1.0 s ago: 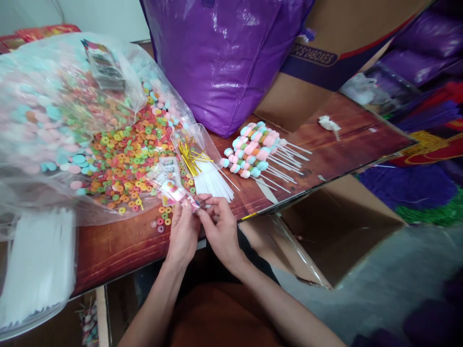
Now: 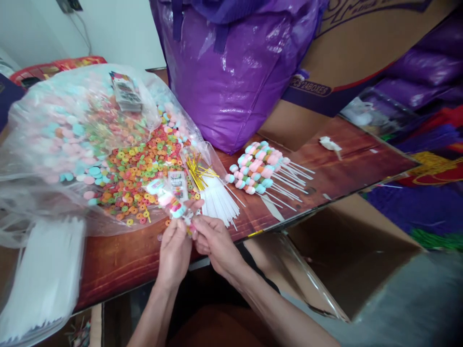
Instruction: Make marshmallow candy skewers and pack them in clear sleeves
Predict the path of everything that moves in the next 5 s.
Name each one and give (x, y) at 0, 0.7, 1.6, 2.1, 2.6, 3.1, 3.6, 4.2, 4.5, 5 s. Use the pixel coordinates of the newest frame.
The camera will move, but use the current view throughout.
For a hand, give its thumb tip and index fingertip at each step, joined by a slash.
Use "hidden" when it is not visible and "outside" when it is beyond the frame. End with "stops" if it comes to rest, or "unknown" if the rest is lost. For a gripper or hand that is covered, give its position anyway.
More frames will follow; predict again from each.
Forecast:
marshmallow candy skewer: (170, 202) (166, 198) (199, 194) (209, 203) (212, 203) (206, 198) (216, 219) (312, 220) hidden hidden
clear printed sleeve: (167, 200) (166, 196) (199, 192) (209, 201) (213, 201) (206, 196) (216, 217) (313, 217) hidden hidden
gold twist tie: hidden hidden (196, 214) (204, 227) (206, 223) (206, 220) (218, 230) (297, 239) hidden hidden
clear printed sleeve: hidden hidden hidden hidden hidden hidden hidden (181, 186) (178, 189) (201, 216)
left hand: (187, 219)/(194, 214) (172, 214)/(172, 223) unknown
right hand: (192, 216)/(196, 237) (207, 174)/(203, 171) (202, 214)/(199, 221) (208, 222)/(207, 227) (209, 219)/(206, 223) (213, 225)/(206, 226) (229, 228)/(224, 238) (289, 244)/(286, 245) (324, 232)/(320, 233) (210, 219)/(206, 219)

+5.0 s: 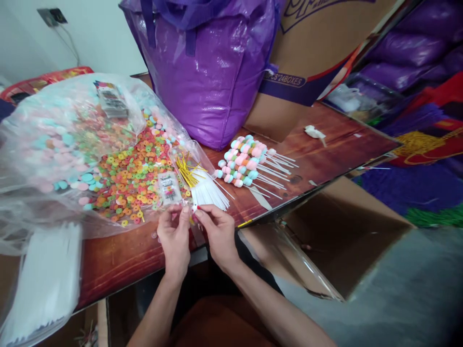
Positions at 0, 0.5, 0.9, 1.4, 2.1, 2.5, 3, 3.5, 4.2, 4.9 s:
clear printed sleeve: (185, 210) (190, 213) (186, 211) (189, 210) (188, 205) (182, 202) (180, 204) (177, 207) (186, 208) (170, 201)
marshmallow candy skewer: hidden hidden hidden hidden (249, 150) (225, 193) (222, 205) (214, 214) (193, 210) (173, 203)
left hand: (188, 207)/(185, 210) (190, 208)/(186, 215) (187, 209)/(186, 215) (185, 208)/(178, 211) (176, 200)/(175, 209) (170, 200)/(172, 208) (167, 199)/(169, 210) (170, 201)/(173, 205) (186, 205)/(189, 206) (189, 210)/(196, 209)
right hand: (196, 213)/(193, 213) (202, 206)/(211, 221) (203, 209)/(210, 225) (207, 208)/(213, 219) (258, 165)/(259, 166) (249, 200)/(243, 203) (249, 212)/(243, 215) (244, 216)/(238, 219) (217, 220)/(209, 226) (199, 226)/(196, 236)

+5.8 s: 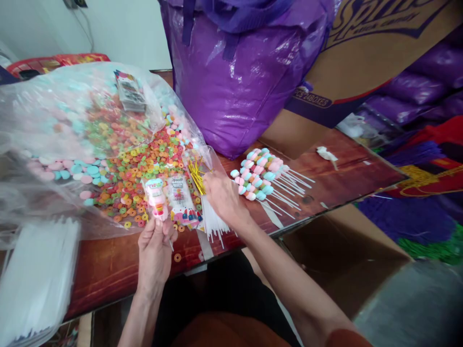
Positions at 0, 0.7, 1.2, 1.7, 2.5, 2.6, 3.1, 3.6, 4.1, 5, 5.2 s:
clear printed sleeve: (156, 199) (172, 195) (195, 199) (203, 201) (219, 210) (209, 202) (214, 199) (231, 217) (270, 242) hidden hidden
marshmallow candy skewer: (157, 201) (172, 197) (195, 201) (204, 203) (219, 212) (209, 204) (214, 202) (232, 220) (272, 245) hidden hidden
gold twist tie: hidden (208, 167) (191, 224) (203, 223) (211, 231) (213, 228) (220, 230) (224, 239) (274, 268) hidden hidden
clear printed sleeve: hidden hidden hidden hidden hidden hidden hidden hidden (188, 195) (196, 218) (205, 232)
left hand: (166, 218)/(169, 216) (175, 218)/(173, 222) (191, 224)/(188, 225) (203, 219)/(196, 226) (214, 229)/(210, 225) (212, 226)/(205, 225) (216, 225)/(211, 226) unknown
right hand: (211, 184)/(205, 188) (210, 178)/(204, 179) (195, 220)/(199, 230) (208, 223)/(208, 229) (215, 225)/(214, 232) (218, 225)/(214, 234) (223, 232)/(213, 232) (236, 240)/(231, 250) (273, 271)/(268, 270) (206, 227)/(205, 224) (211, 225)/(212, 232)

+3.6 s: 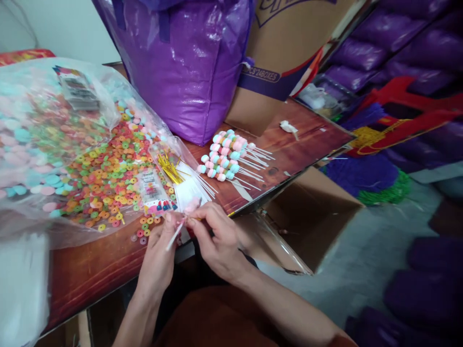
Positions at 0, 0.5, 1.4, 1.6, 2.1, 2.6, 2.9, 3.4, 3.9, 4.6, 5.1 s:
clear printed sleeve: (190, 198) (236, 215) hidden hidden hidden hidden hidden hidden hidden hidden hidden
marshmallow candy skewer: (190, 200) (236, 217) hidden hidden hidden hidden hidden hidden hidden hidden hidden
gold twist tie: (184, 219) (240, 236) hidden hidden hidden hidden hidden hidden hidden hidden hidden
clear printed sleeve: hidden (155, 187) (166, 206) (175, 218) (178, 216) (170, 215) (175, 211) (173, 207) (157, 205) (158, 207) (159, 208)
marshmallow candy skewer: hidden hidden (211, 173) (211, 173) (211, 173) (211, 173) (211, 173) (211, 173) (218, 173) (192, 211) (182, 213)
right hand: (195, 218)/(191, 227) (240, 239)/(239, 239) (174, 212)/(175, 210) (178, 210)/(182, 216) (187, 209)/(190, 218) (193, 203)/(204, 221) (198, 202)/(210, 220) (231, 173)/(230, 182) (239, 181)/(235, 185) (218, 212)/(215, 216) (206, 219)/(204, 227)

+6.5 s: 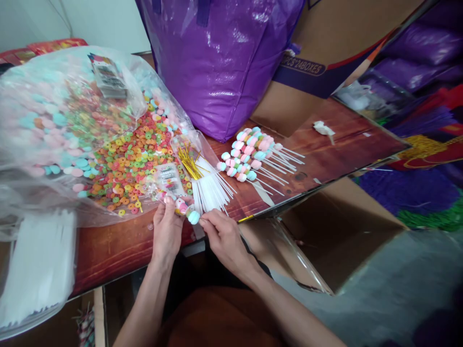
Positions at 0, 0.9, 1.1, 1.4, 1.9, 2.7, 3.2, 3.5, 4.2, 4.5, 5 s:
clear printed sleeve: (168, 198) (173, 193) (170, 198) (171, 195) (165, 196) (167, 191) (171, 193) (169, 191) (162, 192) (151, 191) (158, 188)
marshmallow candy skewer: (181, 207) (179, 199) (180, 204) (177, 199) (171, 202) (170, 196) (173, 196) (171, 194) (163, 193) (152, 192) (158, 190)
left hand: (173, 196)/(180, 199) (181, 197)/(189, 200) (170, 192)/(182, 197) (183, 198)/(189, 202) (172, 193)/(178, 196) (182, 197)/(187, 202) (177, 195)/(181, 196) (183, 199)/(185, 199) (187, 205)/(192, 199) (170, 207)/(180, 203) (162, 207)/(161, 219)
right hand: (205, 219)/(202, 229) (198, 213)/(196, 222) (203, 216)/(203, 226) (197, 213)/(194, 221) (196, 225)/(194, 236) (190, 219)/(184, 226) (191, 219)/(183, 222) (193, 222)/(194, 236) (184, 212)/(191, 229) (178, 207)/(183, 225) (200, 167)/(197, 174)

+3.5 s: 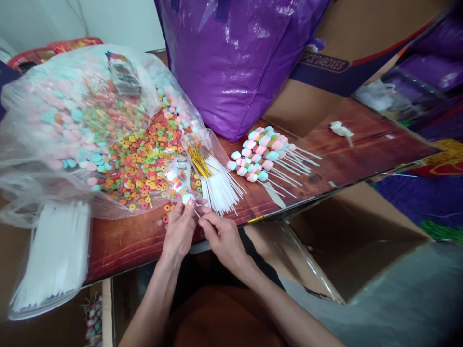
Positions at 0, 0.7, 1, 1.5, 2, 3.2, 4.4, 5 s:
clear printed sleeve: (180, 188) (173, 189) (163, 187) (170, 184) (176, 181) (202, 185) (207, 182) (210, 200)
marshmallow candy skewer: (182, 191) (174, 189) (164, 188) (170, 186) (176, 183) (201, 187) (207, 184) (212, 202)
gold twist tie: hidden hidden hidden hidden (208, 156) (197, 214) (205, 214) (225, 224)
left hand: (194, 197)/(195, 196) (197, 203)/(202, 197) (181, 203)/(191, 200) (174, 203)/(171, 215) (180, 202)/(179, 208) (198, 206)/(191, 215) (196, 200)/(207, 205) (236, 227)/(242, 241)
right hand: (202, 220)/(203, 234) (194, 210)/(200, 227) (189, 205)/(193, 222) (211, 166)/(207, 173) (214, 159)/(212, 156) (204, 207)/(204, 214) (214, 210)/(211, 217) (238, 231)/(230, 234)

